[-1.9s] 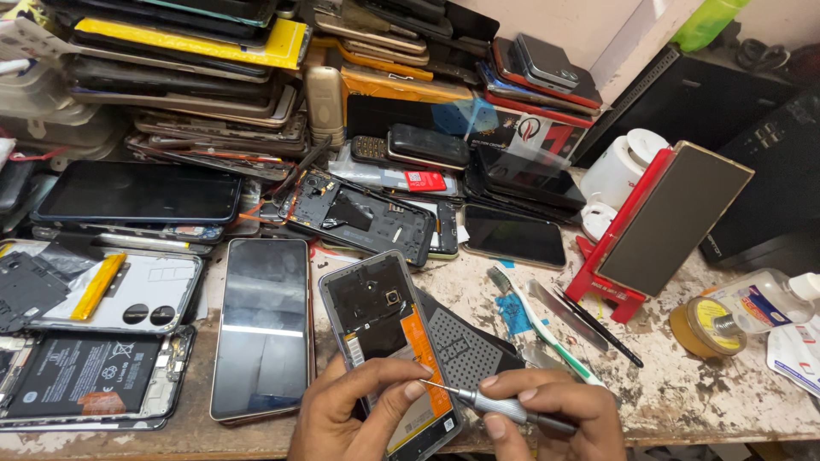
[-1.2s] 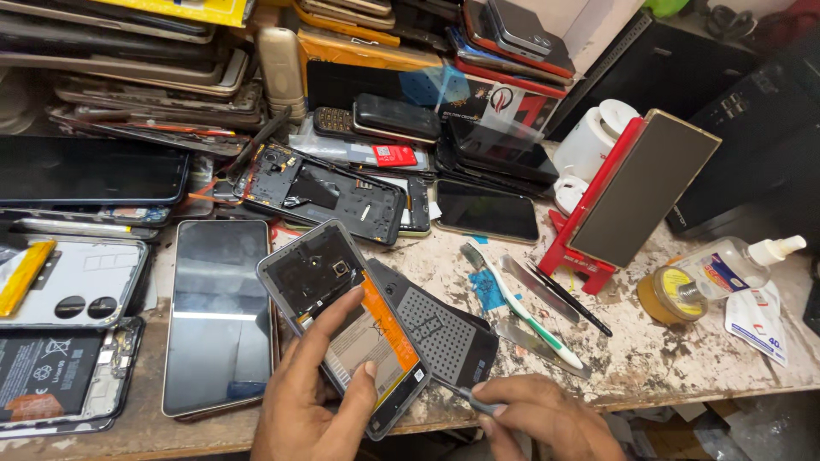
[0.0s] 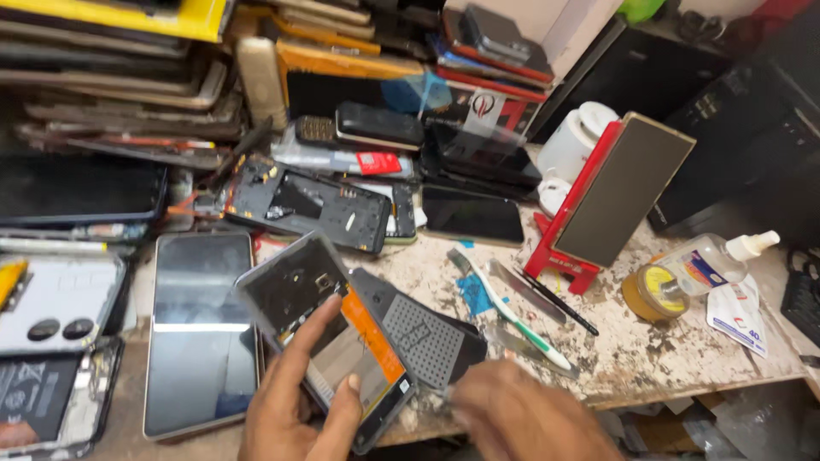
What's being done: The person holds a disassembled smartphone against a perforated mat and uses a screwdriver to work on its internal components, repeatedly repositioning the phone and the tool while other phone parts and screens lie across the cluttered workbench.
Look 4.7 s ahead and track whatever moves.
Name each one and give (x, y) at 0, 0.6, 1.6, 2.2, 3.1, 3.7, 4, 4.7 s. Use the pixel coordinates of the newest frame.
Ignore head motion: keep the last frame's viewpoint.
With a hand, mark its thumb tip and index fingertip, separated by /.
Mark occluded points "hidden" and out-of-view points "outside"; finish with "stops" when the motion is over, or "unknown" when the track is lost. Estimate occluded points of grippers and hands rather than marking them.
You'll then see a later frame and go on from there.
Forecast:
opened smartphone with orange battery tab: (327, 339) (324, 340) (331, 339) (325, 339) (323, 352) (337, 364) (341, 365) (344, 364)
silver precision screwdriver: hidden (461, 401) (463, 390) (454, 387) (457, 302) (480, 349) (458, 376) (464, 377)
left hand: (351, 379)/(330, 304) (347, 378)/(324, 302) (348, 380)/(328, 300) (341, 382)/(321, 300) (331, 368)/(285, 300) (357, 374)/(355, 345) (367, 383)/(366, 358) (363, 376)/(362, 344)
right hand: (466, 425)/(460, 393) (469, 426)/(461, 403) (446, 409)/(448, 380) (452, 439)/(448, 402) (448, 309)/(464, 291) (477, 355)/(514, 333) (456, 375)/(500, 354) (457, 378)/(501, 361)

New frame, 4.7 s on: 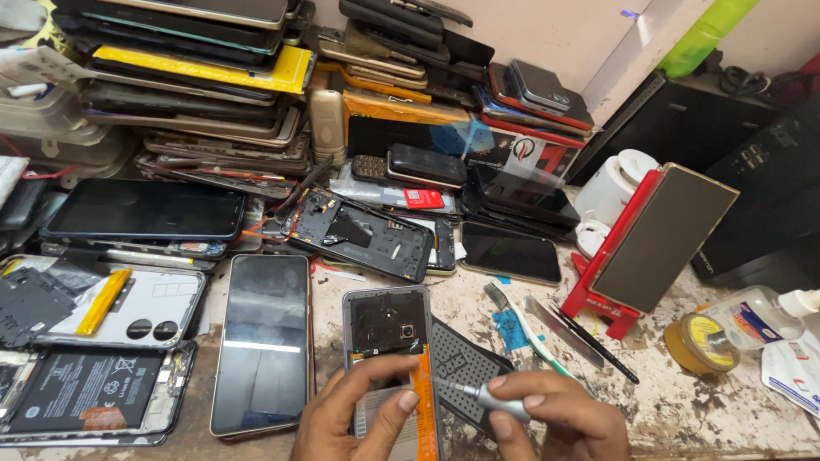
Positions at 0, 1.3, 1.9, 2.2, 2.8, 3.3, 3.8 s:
silver precision screwdriver: (504, 403) (489, 373) (486, 370) (484, 369) (481, 366) (480, 363) (479, 358)
left hand: (407, 395)/(407, 365) (400, 401)/(404, 350) (399, 395)/(402, 345) stops
right hand: (496, 405)/(540, 391) (476, 393)/(463, 352) (470, 378)/(458, 336) (478, 387)/(466, 345) (466, 383)/(460, 347) (470, 381)/(464, 356) (470, 383)/(457, 346)

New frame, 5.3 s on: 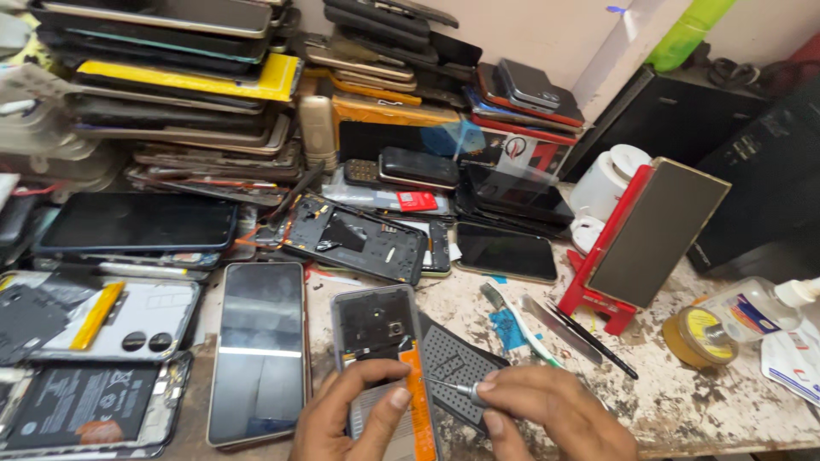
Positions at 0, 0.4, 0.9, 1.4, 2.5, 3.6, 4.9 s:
opened smartphone with orange battery tab: (384, 382) (383, 386) (383, 388) (395, 393) (402, 394) (403, 402) (336, 386)
silver precision screwdriver: (493, 397) (473, 412) (473, 411) (449, 391) (427, 361) hidden (481, 339)
left hand: (399, 395)/(395, 371) (396, 396)/(397, 387) (397, 398)/(399, 387) (386, 402)/(349, 314) (396, 410)/(358, 314) (393, 415)/(353, 322) (333, 404)/(247, 338)
right hand: (490, 405)/(491, 390) (465, 419)/(470, 404) (462, 426)/(467, 409) (450, 405)/(448, 391) (427, 395)/(413, 354) (419, 389)/(387, 345) (461, 343)/(459, 329)

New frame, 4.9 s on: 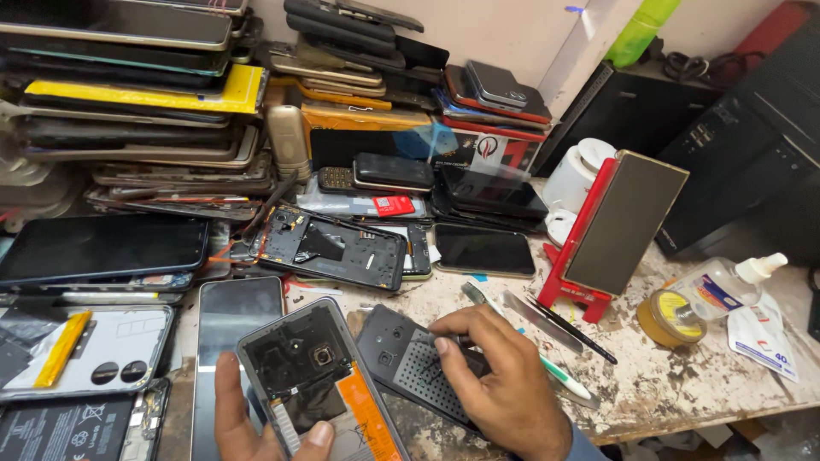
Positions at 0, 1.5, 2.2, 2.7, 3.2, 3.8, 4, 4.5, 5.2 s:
opened smartphone with orange battery tab: (323, 400) (340, 390) (366, 402) (374, 403) (388, 408) stops
silver precision screwdriver: (464, 341) (452, 353) (450, 420) (451, 426) (458, 351) (439, 344) (439, 344) (436, 345) (423, 344)
left hand: (321, 418)/(227, 359) (346, 407)/(349, 391) (375, 408)/(378, 397) (381, 408)/(386, 397) (385, 418)/(393, 362) (389, 414)/(399, 364) stops
right hand: (445, 346)/(442, 332) (453, 364)/(453, 347) (449, 431)/(452, 419) (450, 439)/(455, 425) (460, 370)/(463, 353) (438, 368)/(437, 351) (439, 371)/(436, 355) (437, 372)/(434, 357) (431, 371)/(407, 331)

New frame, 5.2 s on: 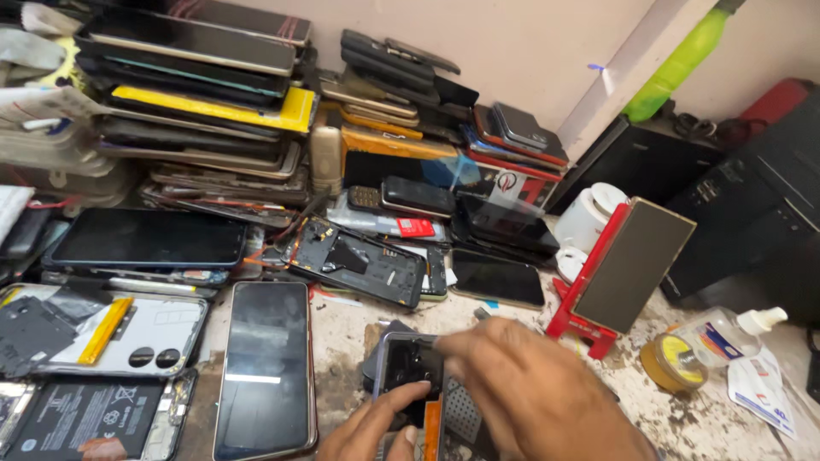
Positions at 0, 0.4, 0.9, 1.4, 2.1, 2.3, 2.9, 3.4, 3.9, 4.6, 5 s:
opened smartphone with orange battery tab: (407, 423) (406, 422) (404, 420) (404, 419) (348, 402) (350, 401) (375, 404) (397, 410) stops
silver precision screwdriver: (457, 353) (457, 348) (459, 353) (461, 359) (495, 359) (498, 363) (497, 369) (493, 417) (486, 427) stops
left hand: (408, 427)/(421, 382) (404, 428)/(417, 386) (403, 429)/(418, 387) (400, 430)/(412, 385) (350, 417)/(339, 381) (349, 418)/(340, 385) (371, 414)/(376, 385) (417, 424)/(421, 407) (412, 423)/(416, 404) stops
right hand: (461, 379)/(445, 340) (462, 375)/(442, 326) (462, 367)/(454, 337) (448, 365)/(436, 332) (480, 366)/(482, 348) (484, 370)/(486, 355) (492, 384)/(493, 366) (485, 418)/(493, 402) (473, 424)/(487, 414) (466, 426)/(484, 418) (467, 429)/(485, 421)

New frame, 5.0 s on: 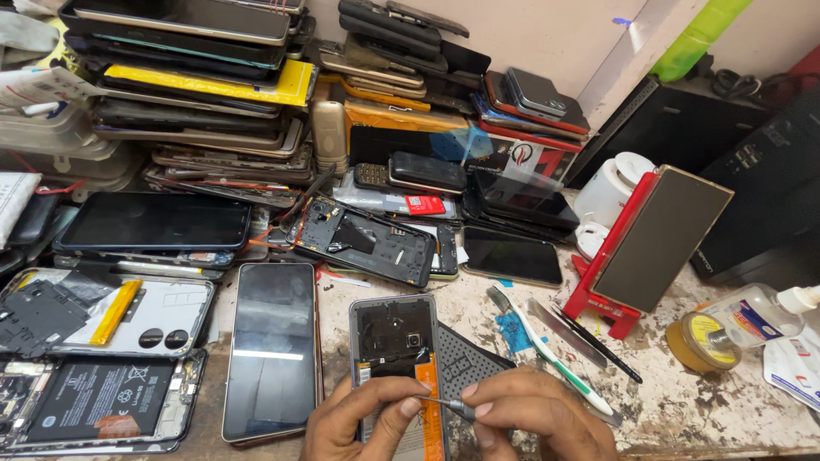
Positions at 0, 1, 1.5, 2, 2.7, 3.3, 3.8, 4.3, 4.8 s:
opened smartphone with orange battery tab: (397, 389) (411, 402) (415, 408) (412, 398) (415, 400) (407, 396) (403, 390) (407, 388) (413, 394)
silver precision screwdriver: (487, 415) (504, 338) (501, 340) (501, 325) (502, 320) (502, 327) (516, 383) (522, 391) (498, 416)
left hand: (413, 403)/(418, 385) (411, 407)/(419, 352) (414, 411)/(426, 355) (410, 406)/(420, 356) (410, 406)/(417, 357) (407, 402)/(410, 356) (403, 396)/(405, 354) (411, 397)/(415, 369) (424, 405)/(427, 393)
right hand: (472, 412)/(490, 405) (495, 353)/(503, 333) (487, 350)/(493, 319) (504, 349)/(491, 303) (497, 343)/(484, 298) (486, 338)/(487, 307) (508, 396)/(512, 371) (518, 396)/(520, 378) (494, 413)/(503, 396)

